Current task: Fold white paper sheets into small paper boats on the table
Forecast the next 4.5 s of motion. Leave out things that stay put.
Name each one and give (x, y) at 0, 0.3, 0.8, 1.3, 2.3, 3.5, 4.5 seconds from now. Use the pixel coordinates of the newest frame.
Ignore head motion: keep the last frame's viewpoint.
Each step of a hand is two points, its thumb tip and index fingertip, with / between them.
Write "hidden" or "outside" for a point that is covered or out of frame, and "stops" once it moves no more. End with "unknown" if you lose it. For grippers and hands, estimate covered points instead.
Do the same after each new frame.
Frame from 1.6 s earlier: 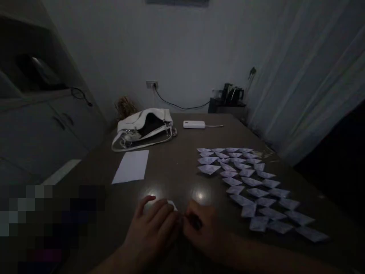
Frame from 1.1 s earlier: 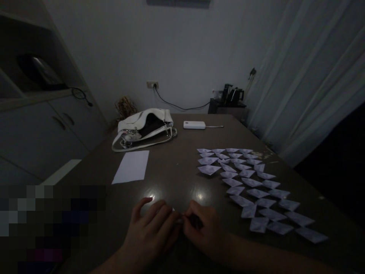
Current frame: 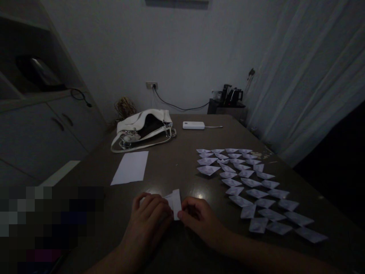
folded white paper: (174, 204) (176, 199) (176, 192) (175, 196) (178, 202) (181, 228) (185, 227)
left hand: (169, 209)/(172, 215) (167, 209)/(170, 207) (180, 217)/(176, 213) (177, 216)/(175, 218) (168, 201)/(168, 209) (174, 216)/(172, 222) (178, 217)/(172, 213)
right hand: (176, 214)/(181, 215) (178, 210)/(184, 213) (177, 211)/(182, 213) (179, 210)/(179, 209) (189, 192)/(191, 199) (183, 211)/(185, 214) (176, 216)/(177, 217)

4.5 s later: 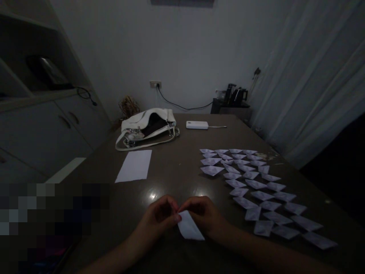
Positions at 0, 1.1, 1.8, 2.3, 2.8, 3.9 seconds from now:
folded white paper: (189, 227) (181, 204) (179, 200) (179, 200) (178, 201) (176, 199)
left hand: (182, 216)/(176, 212) (173, 197)/(167, 200) (182, 211)/(180, 198) (181, 211)/(180, 200) (180, 211)/(180, 198) (178, 208)/(177, 197)
right hand: (180, 216)/(181, 217) (177, 220)/(176, 218) (181, 208)/(179, 214) (182, 205)/(181, 219) (186, 201)/(184, 223) (186, 198)/(185, 219)

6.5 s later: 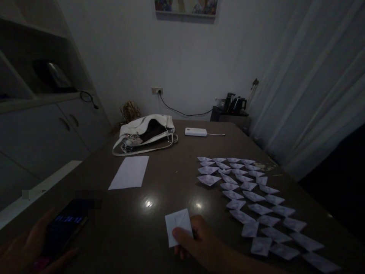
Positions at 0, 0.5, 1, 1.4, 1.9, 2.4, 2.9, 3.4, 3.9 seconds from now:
folded white paper: (179, 226) (179, 227) (178, 228) (184, 207) (177, 210) (181, 208) (180, 201) (188, 195) (186, 197)
dark smartphone: (78, 203) (86, 191) (103, 179) (109, 174) stops
right hand: (172, 230)/(175, 247) (173, 230)/(177, 240) (172, 232)/(176, 245) (177, 206)/(180, 216) (171, 209)/(174, 217) (184, 198)/(185, 208) (185, 198)/(187, 203) (189, 198)/(193, 192) (184, 201)/(185, 197)

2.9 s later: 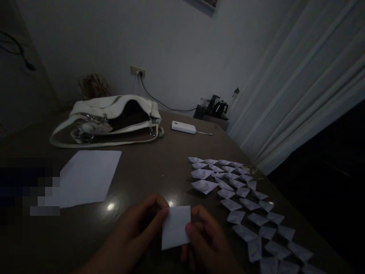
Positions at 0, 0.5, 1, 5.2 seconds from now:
folded white paper: (176, 226) (185, 212) (183, 217) (178, 236)
left hand: (170, 208)/(167, 220) (172, 229)/(180, 204) (174, 217)/(178, 216) (176, 232)/(177, 222)
right hand: (186, 221)/(183, 224) (189, 219)/(186, 203) (183, 226)/(177, 213) unknown

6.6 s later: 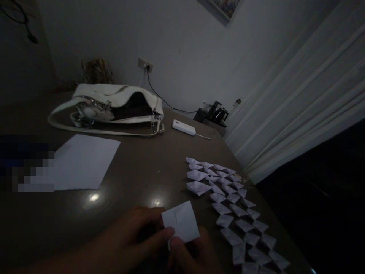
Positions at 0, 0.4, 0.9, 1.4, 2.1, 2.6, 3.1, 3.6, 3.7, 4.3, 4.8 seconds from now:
folded white paper: (180, 224) (182, 227) (182, 226) (181, 233) (177, 209) (171, 209) (171, 210) (172, 214) (173, 216) (175, 222) (173, 223)
left hand: (171, 229)/(168, 239) (168, 236)/(165, 240) (170, 228)/(166, 238) (170, 228)/(166, 236) (172, 213)/(170, 230) (171, 220)/(172, 219) (170, 221)/(172, 220) (171, 225)/(172, 226) (172, 224)/(170, 221) (173, 214)/(157, 254) (175, 214)/(155, 259)

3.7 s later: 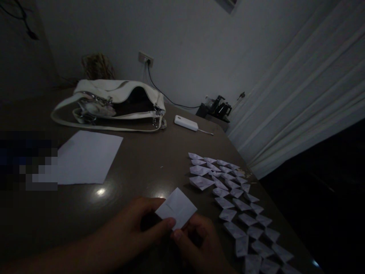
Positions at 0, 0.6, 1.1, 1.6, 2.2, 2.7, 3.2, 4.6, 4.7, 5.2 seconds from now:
folded white paper: (177, 209) (179, 216) (177, 217) (172, 224) (168, 233) (164, 232) (166, 239) (161, 253) (162, 256) (163, 255)
left hand: (176, 217)/(173, 215) (176, 208)/(162, 245) (178, 208)/(159, 250) (178, 210)/(165, 247) (171, 211)/(162, 236) (168, 204)/(168, 227) (169, 209)/(166, 234) (171, 218)/(159, 245) (171, 226)/(164, 241) (173, 233)/(165, 245)
right hand: (174, 232)/(173, 235) (174, 239)/(172, 242) (172, 240)/(163, 244) (169, 245)/(166, 260) (169, 259)/(165, 260) (175, 244)/(169, 248) (181, 231)/(184, 249) (178, 241)/(174, 243) (176, 246)/(175, 252) (180, 242)/(178, 259)

